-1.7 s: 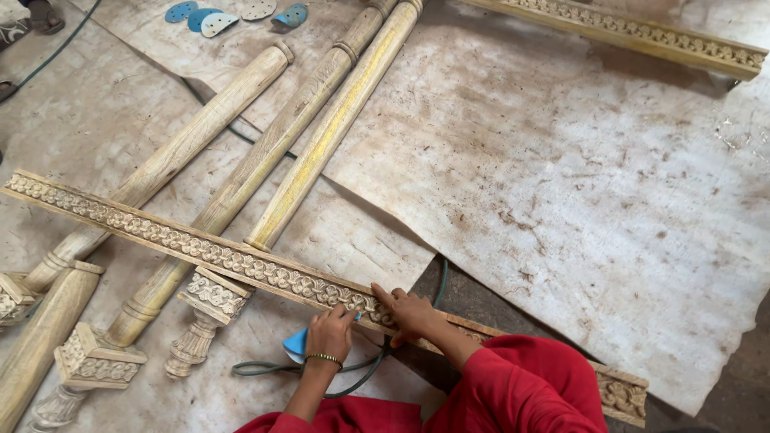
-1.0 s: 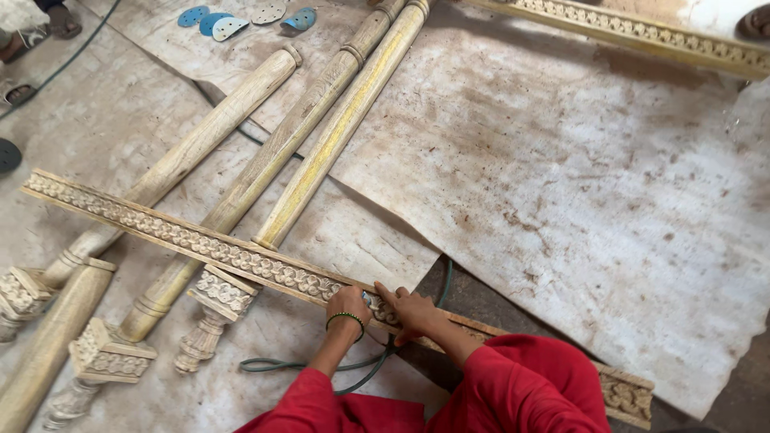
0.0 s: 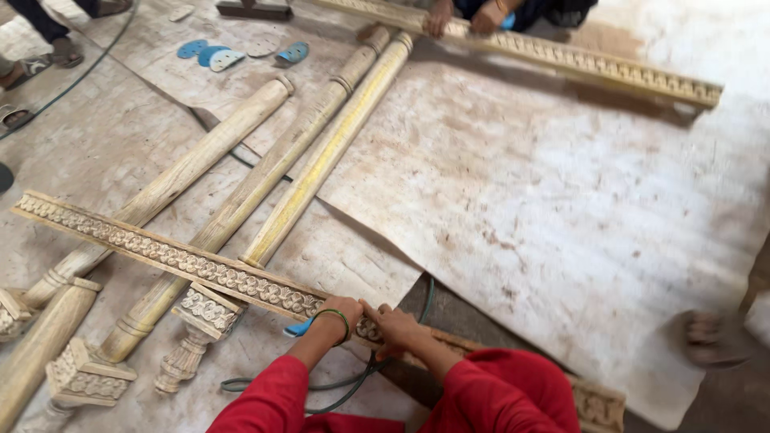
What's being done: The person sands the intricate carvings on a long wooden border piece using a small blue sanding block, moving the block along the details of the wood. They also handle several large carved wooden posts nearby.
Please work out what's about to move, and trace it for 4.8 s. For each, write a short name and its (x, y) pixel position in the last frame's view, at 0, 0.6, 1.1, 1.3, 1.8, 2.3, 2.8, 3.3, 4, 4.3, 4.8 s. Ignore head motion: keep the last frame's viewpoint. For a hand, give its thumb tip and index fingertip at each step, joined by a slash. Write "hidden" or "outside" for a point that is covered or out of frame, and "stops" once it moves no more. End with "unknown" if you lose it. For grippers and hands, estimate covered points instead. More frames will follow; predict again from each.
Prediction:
folded blue sandpaper disc: (298, 327) (301, 318) (301, 325) (310, 321) (328, 335) (345, 348) (301, 326) (297, 312) (298, 321) (287, 342) (296, 358)
left hand: (345, 323)/(349, 318) (345, 318)/(350, 311) (344, 322)/(348, 310) (346, 322)/(347, 311) (350, 323)/(350, 315) (349, 315)/(344, 321) (298, 290)/(299, 290) (344, 318)/(343, 320) (346, 329)/(343, 332) (339, 328)/(342, 329) (343, 334)/(342, 330)

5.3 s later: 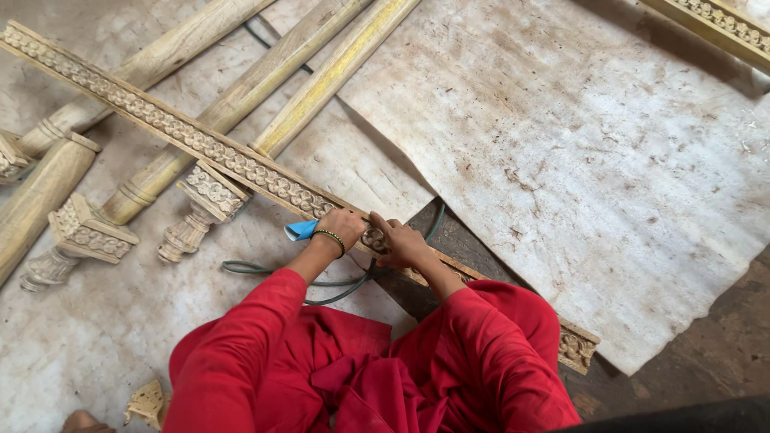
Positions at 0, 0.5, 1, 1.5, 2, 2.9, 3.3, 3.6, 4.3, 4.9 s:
folded blue sandpaper disc: (301, 230) (303, 233) (288, 242) (303, 224) (297, 217) (312, 236) (314, 232) (311, 234) (305, 237) (307, 215)

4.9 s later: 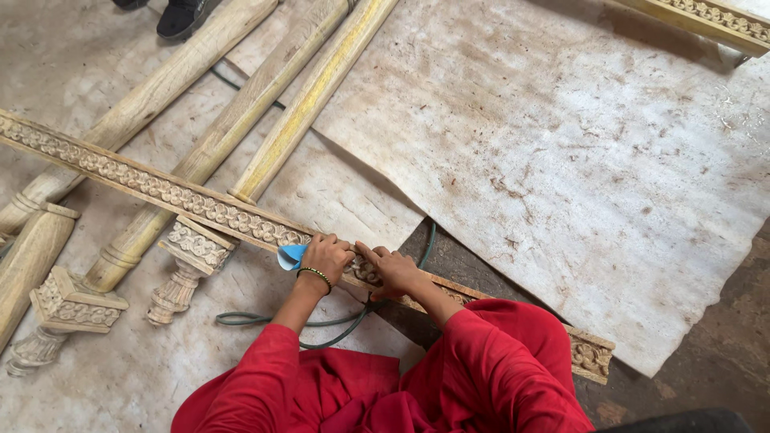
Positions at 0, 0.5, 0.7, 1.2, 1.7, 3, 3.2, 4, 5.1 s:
folded blue sandpaper disc: (291, 255) (293, 264) (322, 278) (355, 284) (356, 267) (358, 264) (407, 280) (412, 266) (405, 252)
left hand: (350, 256)/(352, 259) (351, 256)/(352, 256) (330, 256)/(323, 251) (306, 301)/(326, 284) (324, 300)/(317, 283) (324, 218)/(318, 221) stops
right hand: (375, 301)/(357, 239) (374, 297)/(359, 239) (355, 270)/(354, 244) (338, 293)/(341, 272) (352, 271)/(357, 264) (348, 268)/(354, 262) (353, 266)/(356, 260) (359, 270)/(363, 270) (346, 276)/(352, 267)

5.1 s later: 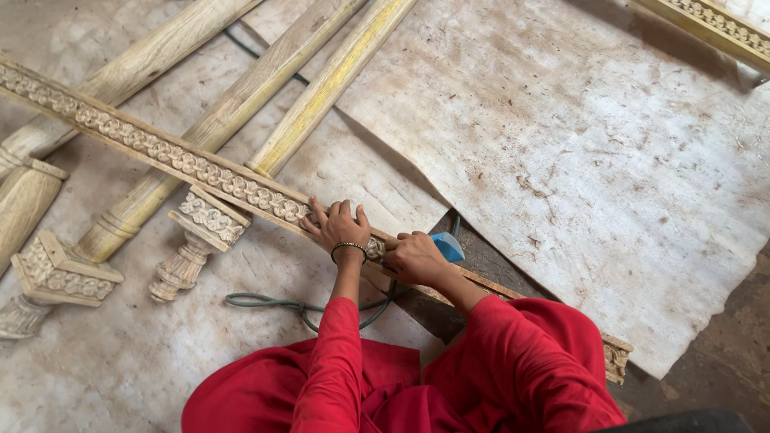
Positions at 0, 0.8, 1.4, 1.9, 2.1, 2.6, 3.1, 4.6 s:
folded blue sandpaper disc: (446, 247) (446, 248) (444, 241) (452, 248) (454, 253) (449, 244) (433, 222) (439, 237)

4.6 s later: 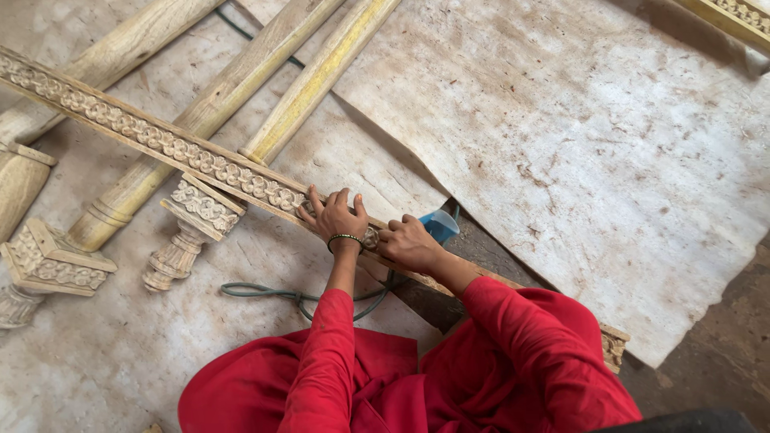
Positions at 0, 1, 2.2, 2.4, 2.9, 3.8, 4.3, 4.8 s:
folded blue sandpaper disc: (439, 226) (452, 257) (451, 256) (451, 255) (436, 277) (414, 280) (341, 266) (352, 264)
left hand: (358, 197)/(349, 193) (414, 243)/(415, 224) (432, 248)/(434, 234) (433, 250)/(435, 241) (429, 254)/(423, 253) (413, 260)/(400, 240) (401, 251)/(406, 246) (403, 254)/(403, 248)
right hand: (386, 253)/(385, 253) (459, 222)/(444, 217) (454, 250)/(456, 225) (445, 259)/(452, 231) (431, 258)/(428, 248) (419, 254)/(415, 255) (436, 233)/(432, 213) (441, 285)/(430, 232)

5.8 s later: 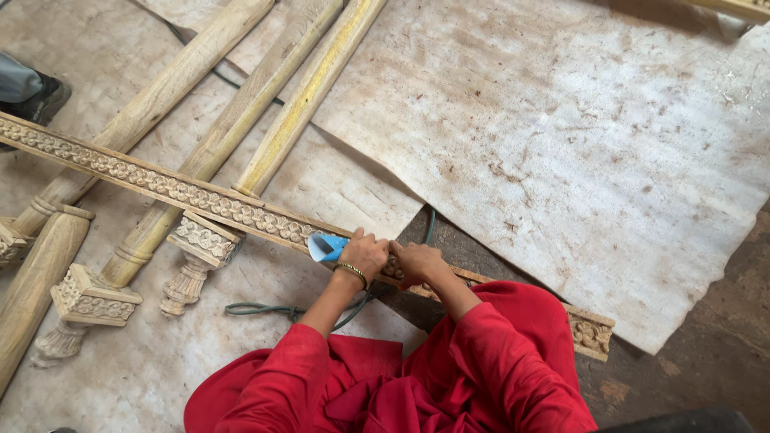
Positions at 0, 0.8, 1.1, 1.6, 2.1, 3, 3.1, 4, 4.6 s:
folded blue sandpaper disc: (327, 247) (319, 245) (261, 266) (291, 244) (345, 247) (354, 266) (349, 247) (355, 255) (345, 299)
left hand: (382, 254)/(380, 257) (371, 252)/(367, 254) (311, 238)/(312, 246) (346, 249)/(342, 253) (392, 265)/(383, 266) (409, 259)/(406, 263) (398, 263)/(392, 266) (364, 253)/(361, 250) (384, 262)/(382, 264)
right hand: (402, 295)/(393, 249) (408, 289)/(399, 248) (405, 287)/(396, 246) (409, 285)/(397, 244) (405, 283)/(398, 254) (423, 259)/(411, 216) (428, 256)/(413, 214) (406, 266)/(395, 241) (405, 267)/(394, 249)

